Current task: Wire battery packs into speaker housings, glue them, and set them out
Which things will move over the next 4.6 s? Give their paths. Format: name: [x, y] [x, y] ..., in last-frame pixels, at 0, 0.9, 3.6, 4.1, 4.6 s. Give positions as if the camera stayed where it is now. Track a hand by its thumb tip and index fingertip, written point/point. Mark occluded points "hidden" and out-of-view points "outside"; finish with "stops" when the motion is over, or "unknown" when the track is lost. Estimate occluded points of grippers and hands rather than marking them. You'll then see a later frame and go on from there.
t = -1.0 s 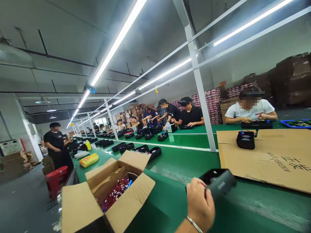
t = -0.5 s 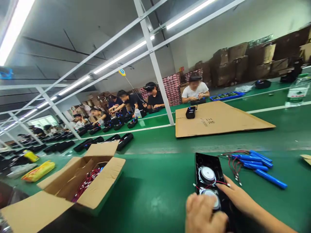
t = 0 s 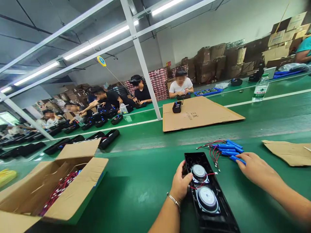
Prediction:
blue battery pack with wires: [239, 161] [189, 154] hidden hidden [190, 157]
right hand: [235, 160]/[233, 158] [195, 155]/[193, 150] unknown

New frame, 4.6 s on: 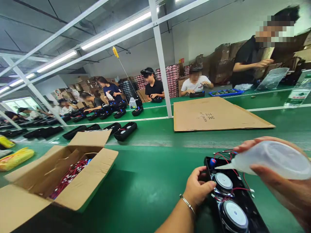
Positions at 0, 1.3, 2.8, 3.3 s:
translucent glue squeeze bottle: [270, 160] [223, 151] [221, 153] [226, 155]
right hand: [250, 160]/[255, 143] [212, 156]/[216, 140] [211, 159]/[214, 141] [213, 160]/[216, 143]

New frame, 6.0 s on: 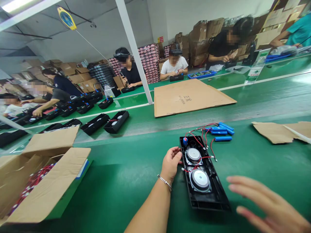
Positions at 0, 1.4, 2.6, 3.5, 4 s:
black speaker housing: [200, 172] [169, 85] hidden hidden hidden
black speaker housing: [117, 122] [117, 122] [178, 147] [200, 174] [197, 171]
blue battery pack with wires: [223, 138] [223, 138] [223, 138] [220, 139] [222, 124]
left hand: [182, 152]/[179, 149] [168, 146]/[168, 143] [154, 159]/[158, 150] [189, 161]/[181, 144] [186, 155]/[181, 143]
right hand: [231, 213]/[221, 192] [164, 148]/[159, 142] [190, 150]/[183, 124] [222, 141]/[215, 137] [219, 127]/[218, 122]

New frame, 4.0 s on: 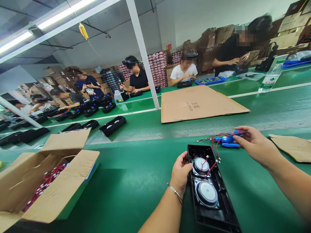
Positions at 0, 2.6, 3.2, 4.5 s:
blue battery pack with wires: [235, 135] [195, 149] stops
translucent glue squeeze bottle: hidden [262, 142] [217, 141] [210, 146]
right hand: [232, 138]/[231, 132] [256, 145]/[257, 125] [210, 148]/[211, 132] [205, 151]/[202, 136]

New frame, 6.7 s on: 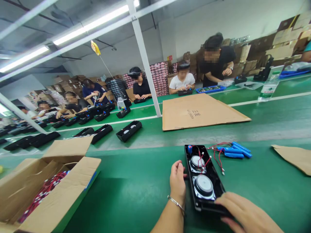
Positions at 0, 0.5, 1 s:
black speaker housing: hidden [186, 124] [181, 103]
blue battery pack with wires: hidden [184, 115] [181, 98]
left hand: [182, 163]/[182, 162] [187, 174]/[185, 166] [155, 145]/[154, 140]

